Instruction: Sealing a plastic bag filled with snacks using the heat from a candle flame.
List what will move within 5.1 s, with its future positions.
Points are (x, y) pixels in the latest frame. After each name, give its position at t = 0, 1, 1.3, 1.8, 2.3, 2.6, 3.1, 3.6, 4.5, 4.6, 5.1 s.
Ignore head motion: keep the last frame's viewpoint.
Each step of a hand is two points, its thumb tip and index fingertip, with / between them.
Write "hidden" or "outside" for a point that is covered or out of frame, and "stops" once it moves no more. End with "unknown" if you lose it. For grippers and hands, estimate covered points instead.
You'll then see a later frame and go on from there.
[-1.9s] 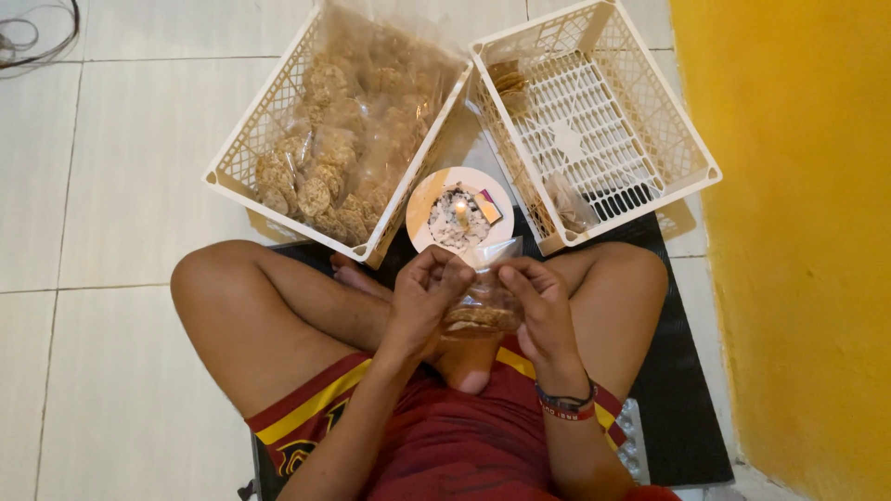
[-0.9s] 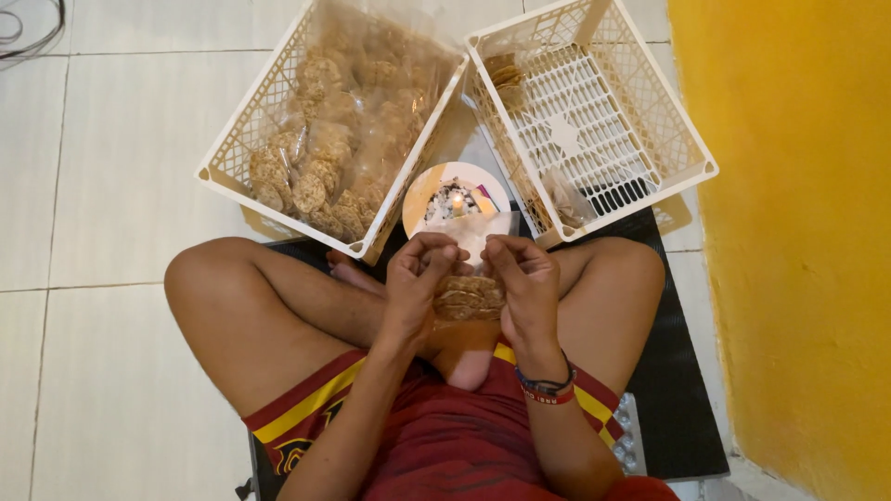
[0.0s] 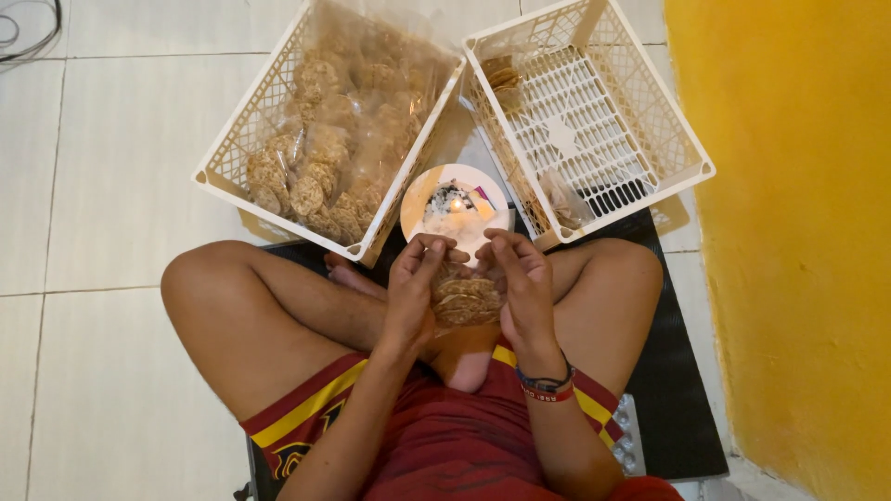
small clear plastic bag of snacks: (466, 281) (466, 283) (463, 282) (459, 284) (446, 300) (440, 310) (441, 307) (441, 305) (443, 307) (446, 306) (455, 366)
left hand: (439, 243)/(447, 247) (447, 242)/(450, 235) (436, 240)/(446, 241) (431, 243)/(439, 243) (433, 260)/(435, 258) (415, 275)/(416, 262) (424, 258)/(432, 254) (419, 249)/(439, 251) (435, 271)/(438, 256) (436, 277)/(439, 254) (431, 332)/(440, 325)
right hand: (497, 238)/(489, 235) (509, 234)/(503, 232) (510, 236)/(507, 234) (487, 251)/(480, 237) (482, 271)/(471, 251) (462, 287)/(454, 277) (464, 265)/(456, 249) (486, 264)/(466, 251) (475, 279)/(469, 269) (476, 281)/(469, 272) (486, 330)/(483, 317)

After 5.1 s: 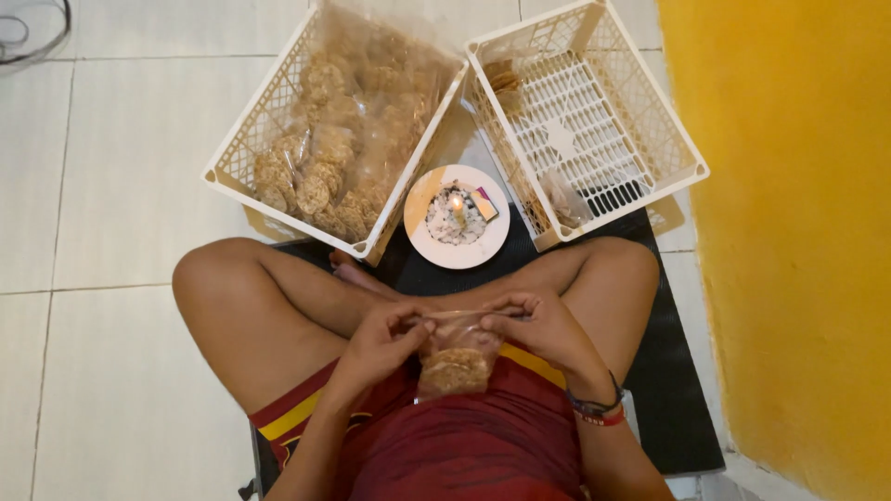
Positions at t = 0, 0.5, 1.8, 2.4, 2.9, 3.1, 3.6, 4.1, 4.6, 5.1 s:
small clear plastic bag of snacks: (455, 359) (450, 332) (428, 325) (433, 319) (434, 329) (433, 331) (445, 341) stops
left hand: (432, 325)/(440, 318) (429, 307)/(442, 300) (402, 302)/(421, 297) (409, 305)/(431, 298) (403, 304)/(421, 296) (408, 293)/(422, 286) (425, 297)/(436, 289) (418, 296)/(435, 283) (422, 299)/(433, 292) (418, 301)/(434, 295)
right hand: (485, 323)/(483, 311) (465, 307)/(466, 274) (458, 300)/(454, 290) (459, 299)/(451, 281) (452, 302)/(443, 281) (458, 295)/(451, 274) (466, 304)/(456, 288) (474, 303)/(457, 285) (478, 307)/(462, 291) (474, 311)/(460, 282)

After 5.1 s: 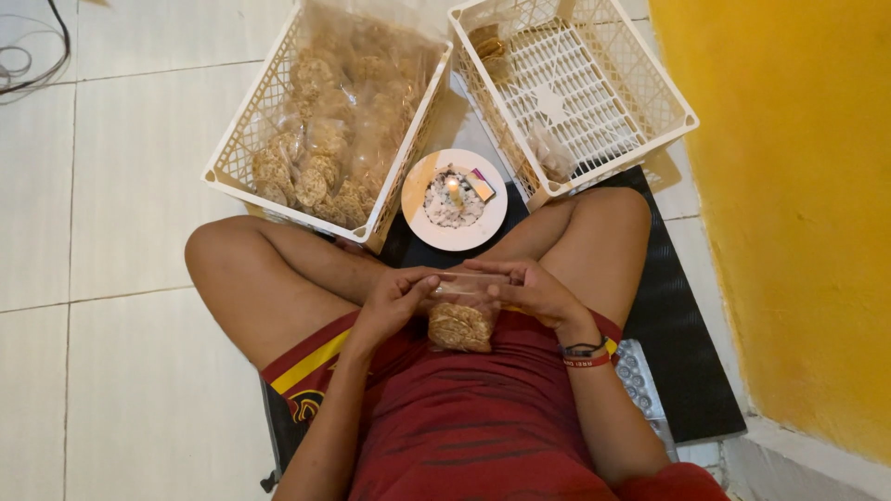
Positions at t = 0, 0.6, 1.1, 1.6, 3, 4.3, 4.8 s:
left hand: (434, 282)/(449, 276) (437, 295)/(450, 278) (434, 288)/(445, 277) (440, 294)/(446, 289) (441, 294)/(444, 290) (447, 302)/(450, 284) (446, 286)/(455, 285)
right hand: (489, 289)/(473, 265) (484, 289)/(471, 276) (493, 294)/(476, 282) (491, 293)/(478, 286) (478, 304)/(469, 271) (490, 290)/(496, 306) (474, 301)/(470, 292)

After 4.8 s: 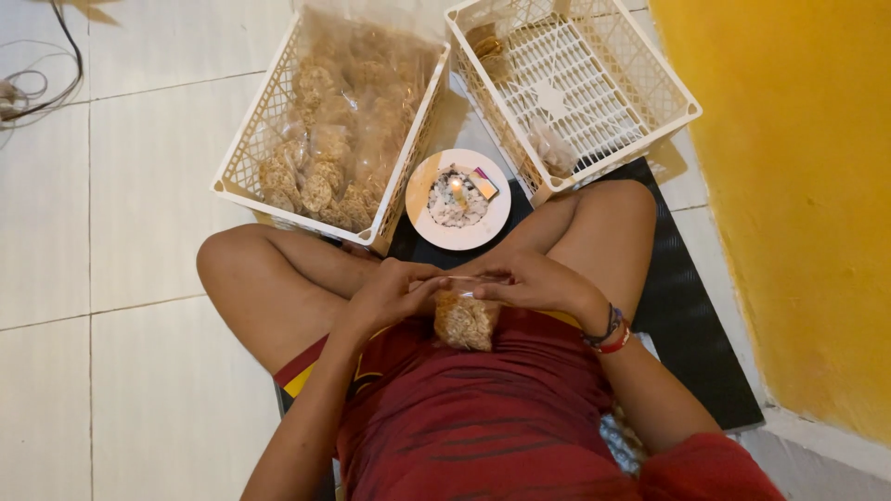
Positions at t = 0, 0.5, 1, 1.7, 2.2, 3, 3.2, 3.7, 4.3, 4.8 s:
small clear plastic bag of snacks: (465, 317) (464, 318) (459, 321) (457, 324) (460, 326) (439, 321) (446, 325) (438, 332) (458, 338) (456, 350)
left hand: (441, 283)/(451, 281) (440, 277)/(449, 282) (444, 294)/(435, 306) (448, 296)/(425, 310) (440, 305)/(422, 316) (419, 299)/(421, 303) (437, 318)/(443, 316) (425, 334)/(434, 331) (461, 350)/(442, 293) (442, 342)/(446, 343)
right hand: (469, 297)/(466, 288) (469, 283)/(458, 277) (465, 291)/(460, 296) (463, 303)/(462, 301) (473, 310)/(473, 316) (526, 280)/(534, 291) (479, 316)/(475, 280) (453, 333)/(478, 341) (468, 334)/(486, 339) (473, 344)/(494, 348)

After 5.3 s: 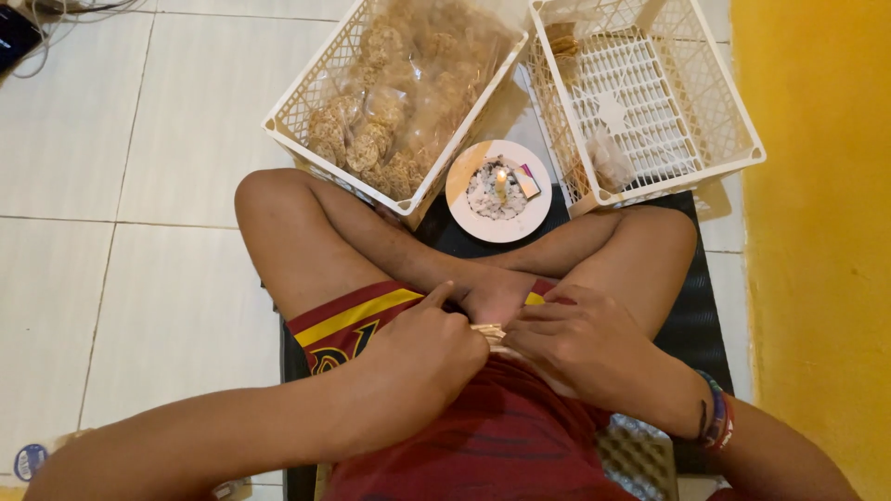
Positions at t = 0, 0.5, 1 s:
small clear plastic bag of snacks: (491, 337) (507, 334) (510, 359)
right hand: (519, 356)/(502, 335) (569, 356)/(549, 336) (572, 366)/(566, 356)

